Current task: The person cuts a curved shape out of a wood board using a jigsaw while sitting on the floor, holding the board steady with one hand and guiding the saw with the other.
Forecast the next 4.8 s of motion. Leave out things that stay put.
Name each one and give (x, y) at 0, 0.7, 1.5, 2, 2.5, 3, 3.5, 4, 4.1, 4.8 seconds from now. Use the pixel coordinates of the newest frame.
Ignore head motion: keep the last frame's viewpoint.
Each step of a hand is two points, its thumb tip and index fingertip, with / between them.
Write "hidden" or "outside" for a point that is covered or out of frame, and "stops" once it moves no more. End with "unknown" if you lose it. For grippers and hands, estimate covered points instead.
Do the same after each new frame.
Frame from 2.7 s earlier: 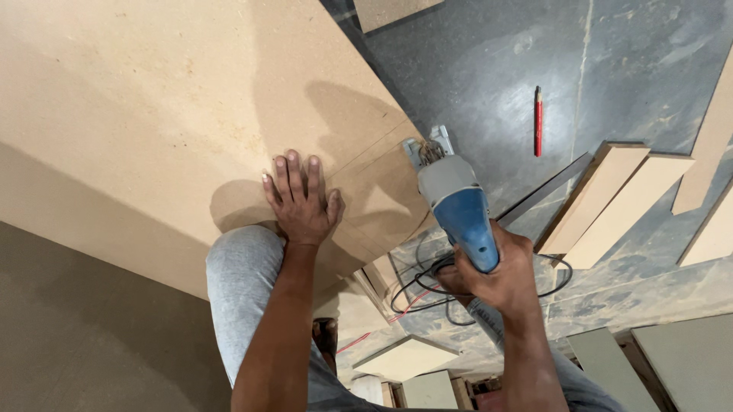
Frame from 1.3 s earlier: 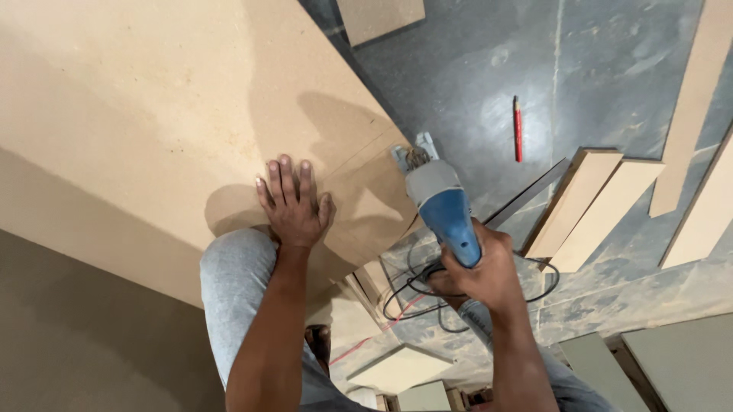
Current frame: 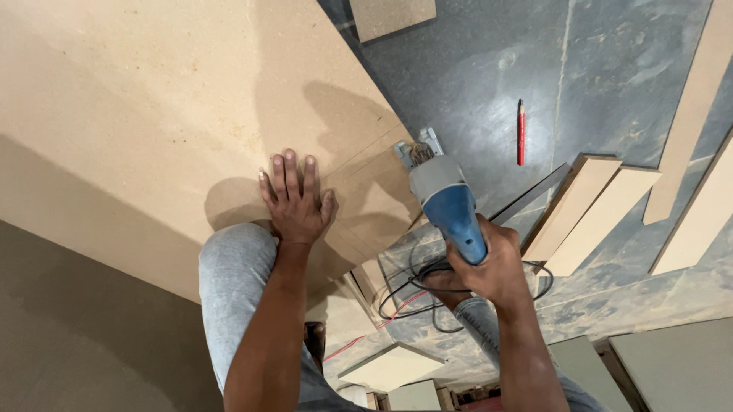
right hand: (452, 245)/(457, 232) (451, 244)/(456, 231) (450, 241)/(455, 229) (449, 240)/(455, 227) (447, 239)/(455, 226) (446, 243)/(454, 229) (446, 241)/(452, 230) (444, 236)/(452, 224) stops

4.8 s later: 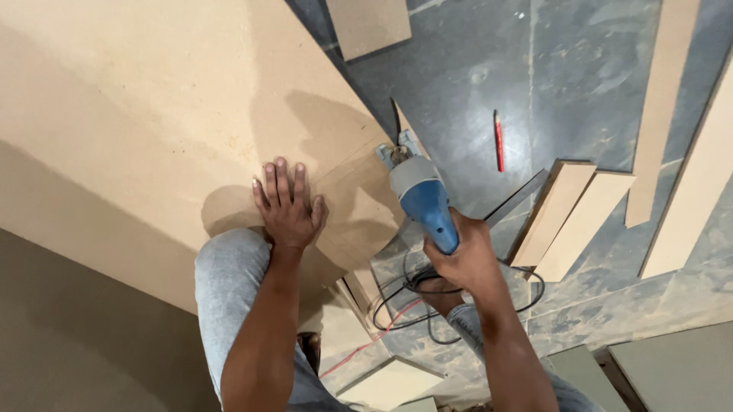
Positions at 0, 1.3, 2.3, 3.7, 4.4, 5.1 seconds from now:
right hand: (429, 236)/(437, 225) (427, 229)/(433, 217) (420, 226)/(424, 214) (432, 232)/(434, 219) stops

